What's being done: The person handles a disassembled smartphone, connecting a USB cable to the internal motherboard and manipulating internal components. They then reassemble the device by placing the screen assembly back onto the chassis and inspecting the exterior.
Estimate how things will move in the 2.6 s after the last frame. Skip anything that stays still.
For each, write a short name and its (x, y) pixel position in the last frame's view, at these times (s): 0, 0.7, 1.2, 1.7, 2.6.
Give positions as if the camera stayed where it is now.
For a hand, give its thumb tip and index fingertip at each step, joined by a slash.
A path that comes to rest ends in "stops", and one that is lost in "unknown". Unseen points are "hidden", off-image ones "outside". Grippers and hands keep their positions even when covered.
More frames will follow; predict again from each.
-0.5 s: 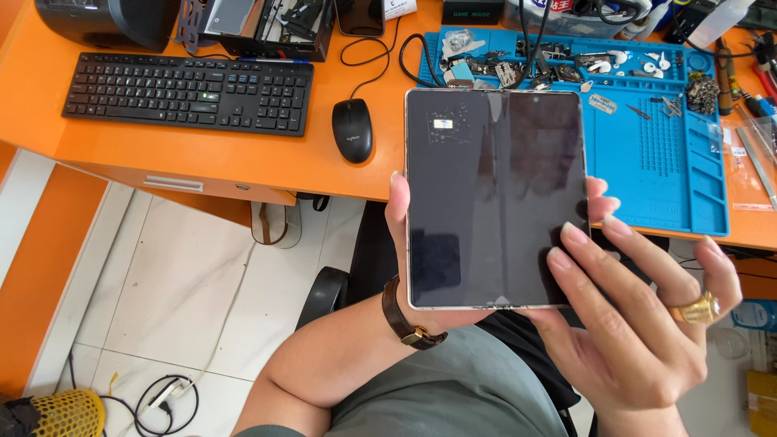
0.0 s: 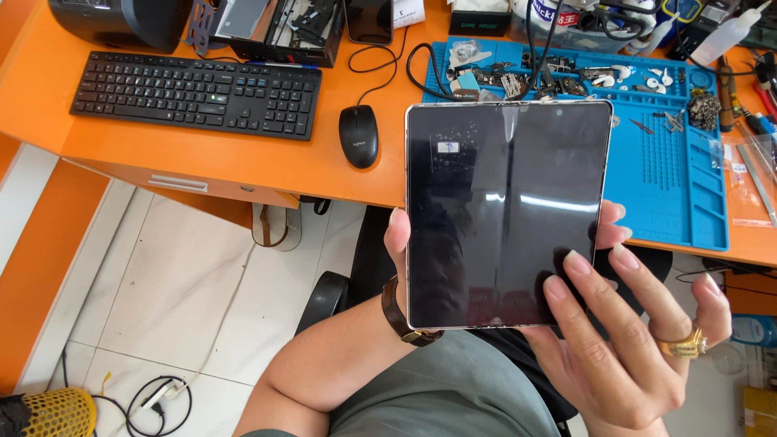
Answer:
disassembled foldable smartphone: (505, 215) (513, 229) (488, 168) (550, 129) (522, 176)
left hand: (396, 223)/(434, 228) (408, 233)/(510, 244) (401, 183)/(499, 175) (535, 224)/(550, 66) (531, 239)/(533, 156)
right hand: (523, 331)/(547, 297) (535, 338)/(558, 307) (552, 294)/(583, 259) (654, 212)/(684, 184) (565, 209)/(566, 203)

